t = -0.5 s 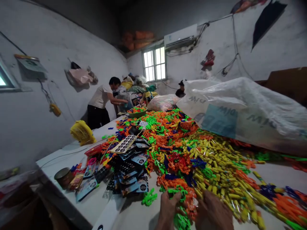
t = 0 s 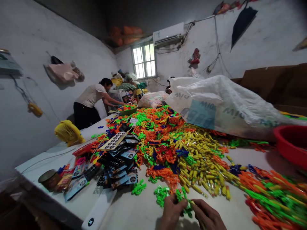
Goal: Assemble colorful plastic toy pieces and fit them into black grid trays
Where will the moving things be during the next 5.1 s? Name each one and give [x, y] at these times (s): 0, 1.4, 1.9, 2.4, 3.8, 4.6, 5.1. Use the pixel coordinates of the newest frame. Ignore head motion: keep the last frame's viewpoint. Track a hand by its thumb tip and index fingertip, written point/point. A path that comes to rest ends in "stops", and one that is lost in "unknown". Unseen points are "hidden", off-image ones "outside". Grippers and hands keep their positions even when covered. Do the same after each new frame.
bunch of green plastic toy guns: [184, 201] [203, 205] [220, 188] hidden hidden hidden hidden
bunch of green plastic toy guns: [161, 194] [161, 194] [168, 190] [175, 186] [173, 208] [188, 209] [179, 207]
yellow plastic dart: hidden hidden hidden [229, 196] [193, 217] [197, 215] [187, 211]

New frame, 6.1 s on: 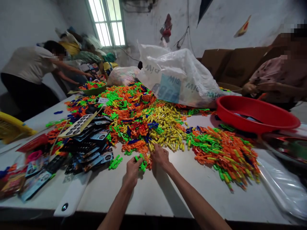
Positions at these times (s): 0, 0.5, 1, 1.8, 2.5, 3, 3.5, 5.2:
bunch of green plastic toy guns: [141, 164] [144, 171] [154, 175] [157, 190] [156, 183] [160, 179] hidden hidden
bunch of orange plastic toy guns: hidden hidden hidden [147, 164] [147, 164] [147, 164] [145, 152] hidden
yellow plastic dart: hidden [164, 156] [164, 159] [163, 182] [159, 178] hidden hidden hidden
left hand: [145, 158]/[142, 160] [148, 163]/[146, 164] [158, 173]/[155, 172] [160, 190]/[159, 188] [155, 181]/[157, 178] [161, 174]/[162, 170] [149, 164]/[150, 161] unknown
right hand: [154, 152]/[153, 149] [166, 159]/[168, 160] [166, 157]/[165, 156] [164, 180]/[164, 181] [159, 175]/[162, 179] [168, 172]/[170, 175] [170, 154]/[168, 150] [163, 164]/[165, 162]

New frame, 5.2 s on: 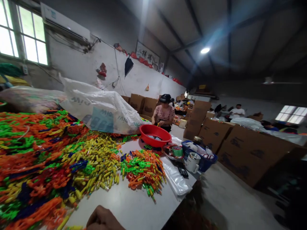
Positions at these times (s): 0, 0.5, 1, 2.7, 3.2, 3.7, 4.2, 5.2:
bunch of orange plastic toy guns: hidden hidden [100, 215] [66, 221] outside outside outside hidden
yellow plastic dart: hidden hidden hidden [84, 222] [88, 229] outside outside hidden
right hand: [88, 228]/[92, 223] outside/[93, 228] [109, 198]/[113, 198] [83, 219]/[90, 215] [92, 220]/[94, 220] [84, 229]/outside outside [78, 221]/[72, 220]

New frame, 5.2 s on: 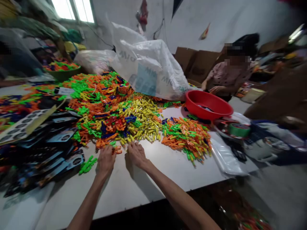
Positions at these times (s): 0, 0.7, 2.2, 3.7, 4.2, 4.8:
orange plastic toy gun: [117, 150] [135, 164] hidden hidden hidden hidden
bunch of green plastic toy guns: [112, 144] [117, 157] [123, 159] [142, 165] [159, 185] [172, 226]
yellow plastic dart: hidden hidden hidden [147, 163] [164, 184] [171, 200]
left hand: [115, 152]/[116, 149] [138, 161]/[135, 158] [128, 157]/[126, 159] [143, 166]/[144, 163] [161, 182]/[159, 178] [174, 201]/[166, 193]
right hand: [131, 151]/[128, 149] [143, 157]/[143, 159] [148, 142]/[146, 140] [147, 159]/[148, 163] [161, 174]/[160, 177] [168, 189]/[166, 189]

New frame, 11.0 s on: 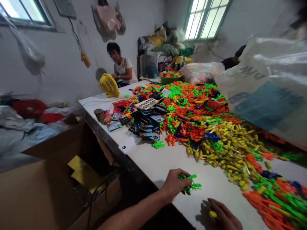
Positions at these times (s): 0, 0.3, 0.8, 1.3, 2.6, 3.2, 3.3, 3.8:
bunch of green plastic toy guns: [190, 183] [190, 201] [184, 182] [196, 182] hidden hidden hidden hidden
small cluster of green toy guns: [159, 144] [159, 144] [159, 144] [159, 144] hidden [180, 148] [180, 152] [191, 172]
yellow plastic dart: [213, 214] [216, 220] [203, 190] [204, 183] hidden hidden hidden hidden
yellow plastic dart: hidden hidden hidden hidden hidden hidden [225, 163] [211, 175]
left hand: [195, 181]/[192, 178] [192, 199]/[191, 194] [188, 185]/[188, 178] [200, 182]/[197, 179] [171, 145]/[173, 142] [184, 150]/[183, 149] [186, 150]/[184, 149] [201, 174]/[197, 170]
right hand: [211, 203]/[210, 201] [210, 206]/[211, 204] [207, 193]/[206, 188] [207, 184]/[206, 182] outside [229, 166]/[230, 158] [226, 166]/[227, 159] [210, 175]/[213, 167]

